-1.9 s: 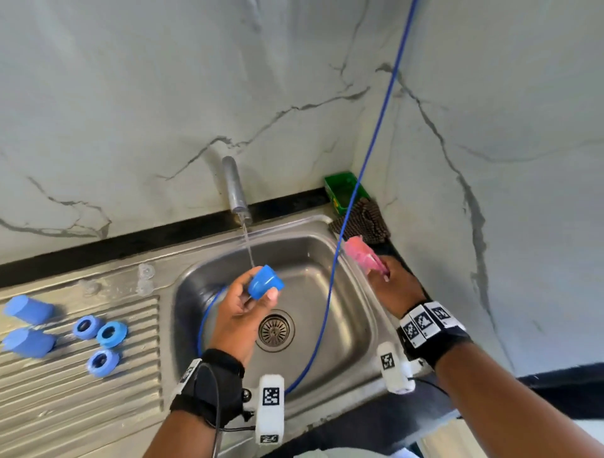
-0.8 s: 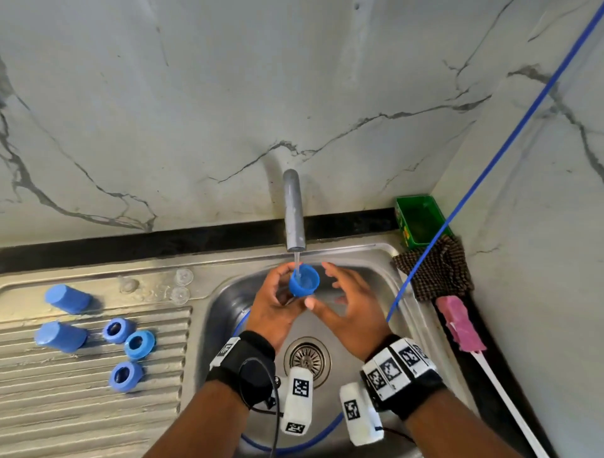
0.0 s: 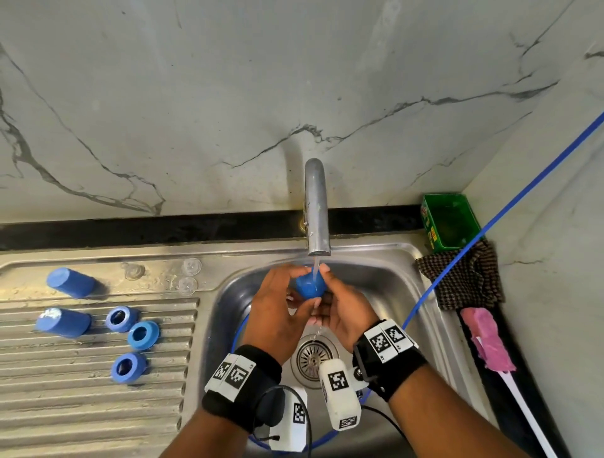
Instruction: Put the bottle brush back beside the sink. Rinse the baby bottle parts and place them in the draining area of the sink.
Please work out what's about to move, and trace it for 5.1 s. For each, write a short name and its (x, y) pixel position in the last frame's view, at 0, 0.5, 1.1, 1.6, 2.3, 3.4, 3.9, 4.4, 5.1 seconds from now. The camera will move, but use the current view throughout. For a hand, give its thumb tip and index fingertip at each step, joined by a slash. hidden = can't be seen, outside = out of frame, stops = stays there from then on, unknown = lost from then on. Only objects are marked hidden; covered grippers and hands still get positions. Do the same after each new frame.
translucent blue bottle cap: (310, 283) (324, 273) (326, 278) (321, 279) (324, 292) (323, 340) (339, 369) (350, 351) (74, 397)
left hand: (313, 303)/(309, 275) (274, 293)/(281, 279) (285, 249)/(300, 217) (290, 256)/(306, 217) (257, 334)/(275, 306) (328, 387)/(333, 339) (368, 417)/(343, 365) outside/(281, 416) outside
right hand: (322, 267)/(303, 280) (313, 292)/(325, 260) (315, 292)/(326, 261) (311, 292)/(322, 260) (317, 315)/(319, 270) (334, 381)/(323, 348) (344, 422)/(339, 371) (347, 404)/(357, 363) (25, 450)/(13, 401)

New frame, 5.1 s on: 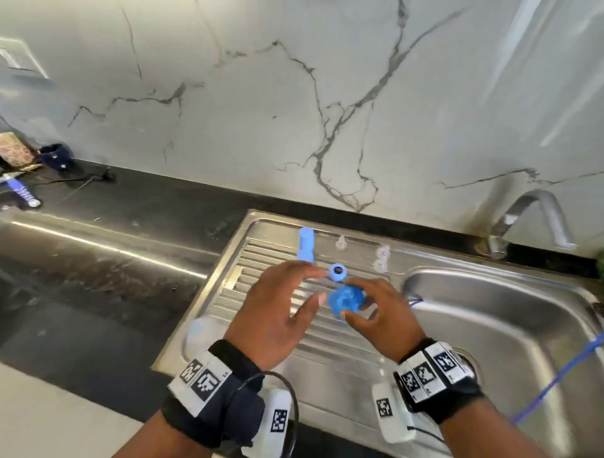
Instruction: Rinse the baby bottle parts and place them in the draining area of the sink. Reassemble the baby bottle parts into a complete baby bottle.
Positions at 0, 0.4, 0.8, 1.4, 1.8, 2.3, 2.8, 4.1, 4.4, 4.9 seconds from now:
translucent blue bottle cap: (345, 300) (267, 265) (263, 268) stops
small clear baby bottle: (203, 335) (203, 335) (203, 335) (196, 310) (292, 271) (352, 366) (353, 380) stops
turquoise cap ring: (353, 288) (353, 288) (353, 288) (353, 288) (353, 288) (353, 288) (353, 288) (364, 283) (344, 276) (309, 274)
clear silicone nipple: (342, 243) (342, 243) (342, 243) (342, 243) (342, 243) (342, 243) (342, 243) (342, 243) (342, 243) (361, 240)
left hand: (314, 293)/(316, 274) (190, 280)/(197, 267) (184, 293)/(189, 273) (202, 319)/(208, 286) (280, 294)/(278, 254) (325, 324)/(326, 286) (327, 312)/(329, 280) (370, 289)/(379, 253) (356, 280)/(351, 248) (320, 275)/(312, 244)
right hand: (336, 314)/(337, 283) (260, 266)/(261, 251) (256, 262)/(257, 239) (286, 287)/(288, 272) (319, 251)/(307, 254) (335, 380)/(338, 331) (343, 382)/(347, 321) (376, 256)/(366, 276) (363, 238)/(362, 248) (340, 249)/(334, 247)

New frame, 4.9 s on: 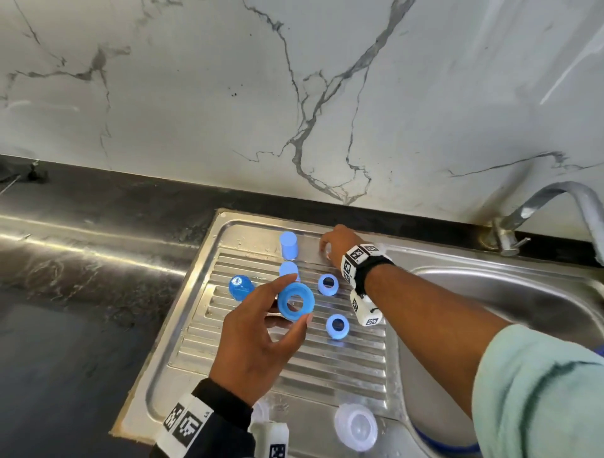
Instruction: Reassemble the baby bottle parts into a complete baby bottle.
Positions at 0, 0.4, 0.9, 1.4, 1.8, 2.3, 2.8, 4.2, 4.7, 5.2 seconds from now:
turquoise cap ring: (295, 301) (331, 300) (403, 351) (437, 390) (452, 411) (410, 350) (401, 369) (368, 344) (356, 363) (375, 367)
clear silicone nipple: (355, 251) (385, 257) (427, 348) (439, 387) (453, 408) (409, 346) (401, 364) (384, 350) (380, 356) (391, 367)
left hand: (309, 322)/(296, 281) (342, 322)/(335, 280) (424, 381)/(408, 330) (484, 432)/(429, 365) outside/(450, 379) (418, 363)/(403, 327) (396, 359)/(397, 343) (372, 364)/(386, 328) (351, 351)/(374, 363) (378, 365)/(402, 352)
right hand: (329, 252)/(322, 250) (374, 268)/(378, 252) (437, 357)/(425, 335) (446, 391)/(423, 360) (457, 398)/(443, 359) (423, 348)/(413, 341) (406, 359)/(403, 350) (393, 354)/(389, 341) (379, 383)/(381, 337) (399, 372)/(397, 345)

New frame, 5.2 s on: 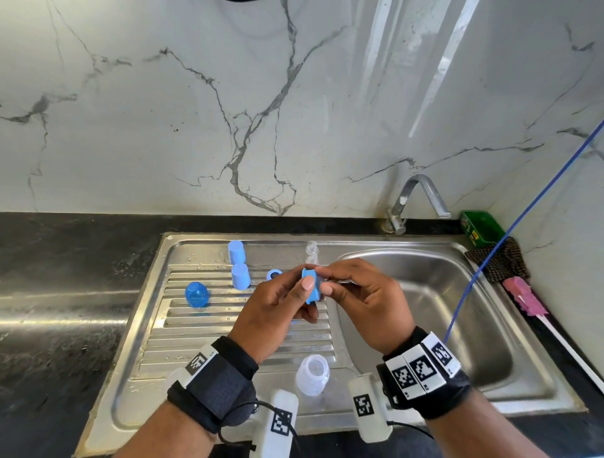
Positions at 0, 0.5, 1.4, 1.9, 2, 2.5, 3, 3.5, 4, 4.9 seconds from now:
small clear baby bottle: (312, 375) (312, 375) (312, 375) (312, 375) (312, 375) (312, 375) (312, 375) (312, 375) (319, 359) (347, 320)
turquoise cap ring: (311, 285) (317, 295) (328, 270) (330, 267) (331, 268) (331, 268) (325, 267) (335, 294) (359, 305) (375, 311)
clear silicone nipple: (321, 284) (326, 293) (345, 271) (342, 267) (342, 268) (350, 263) (344, 259) (353, 295) (376, 305) hidden
left hand: (311, 279)/(326, 272) (310, 287)/(332, 288) (342, 282)/(337, 262) (338, 271)/(335, 253) (338, 269)/(333, 254) (337, 267)/(336, 257) (326, 264)/(341, 267) (339, 314)/(338, 304) (330, 371)/(328, 342) (354, 336)/(364, 291)
right hand: (326, 286)/(323, 271) (333, 281)/(327, 276) (344, 277)/(341, 265) (349, 263)/(342, 262) (350, 263)/(342, 262) (350, 268)/(346, 260) (341, 273)/(342, 252) (334, 310)/(333, 279) (357, 318)/(359, 294) (373, 286)/(375, 302)

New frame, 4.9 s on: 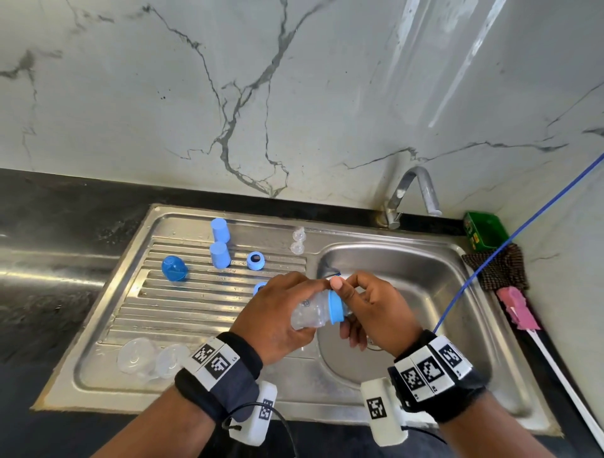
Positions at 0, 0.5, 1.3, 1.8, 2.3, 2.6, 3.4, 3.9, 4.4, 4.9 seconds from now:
translucent blue bottle cap: (175, 268) (175, 268) (175, 268) (175, 268) (175, 268) (175, 268) (175, 268) (175, 268) (174, 270) (320, 328)
small clear baby bottle: (310, 312) (311, 313) (308, 314) (310, 319) (310, 307) (296, 317) (293, 370) stops
turquoise cap ring: (335, 307) (335, 310) (330, 310) (331, 311) (327, 305) (319, 315) (298, 361) stops
clear silicone nipple: hidden hidden (351, 306) (349, 309) (345, 308) (337, 317) (300, 358) stops
left hand: (312, 329)/(328, 284) (311, 330)/(328, 288) (313, 331)/(323, 292) (321, 335)/(324, 298) (301, 325)/(318, 287) (309, 340)/(302, 278) (243, 273)/(243, 255) (130, 253)/(133, 239) (136, 271)/(141, 256) (271, 317)/(293, 303)
right hand: (333, 281)/(338, 297) (338, 285)/(342, 320) (328, 302)/(333, 271) (327, 305)/(333, 306) (348, 283)/(339, 290) (313, 332)/(318, 305) (301, 351)/(302, 309) (181, 268)/(174, 249) (175, 273)/(168, 261) (320, 348)/(311, 316)

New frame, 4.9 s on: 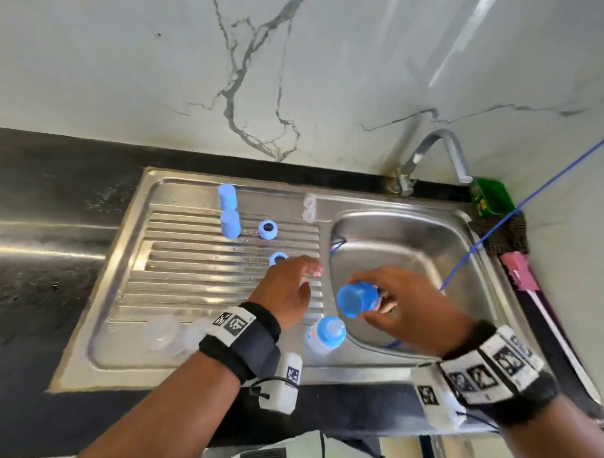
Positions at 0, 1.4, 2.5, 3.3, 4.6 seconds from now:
translucent blue bottle cap: (358, 298) (349, 315) (140, 151) (157, 160) (161, 158)
small clear baby bottle: (321, 339) (334, 324) (143, 170) (157, 184) (172, 182)
clear baby bottle: (196, 336) (196, 336) (196, 336) (196, 336) (294, 331)
left hand: (299, 288)/(321, 273) (349, 337)/(347, 305) (157, 173)/(143, 150) (157, 194)/(136, 162) (292, 349)/(306, 308)
right hand: (360, 318)/(348, 287) (351, 331)/(340, 297) (237, 245)/(240, 234) (200, 314)/(218, 276) (344, 313)/(342, 284)

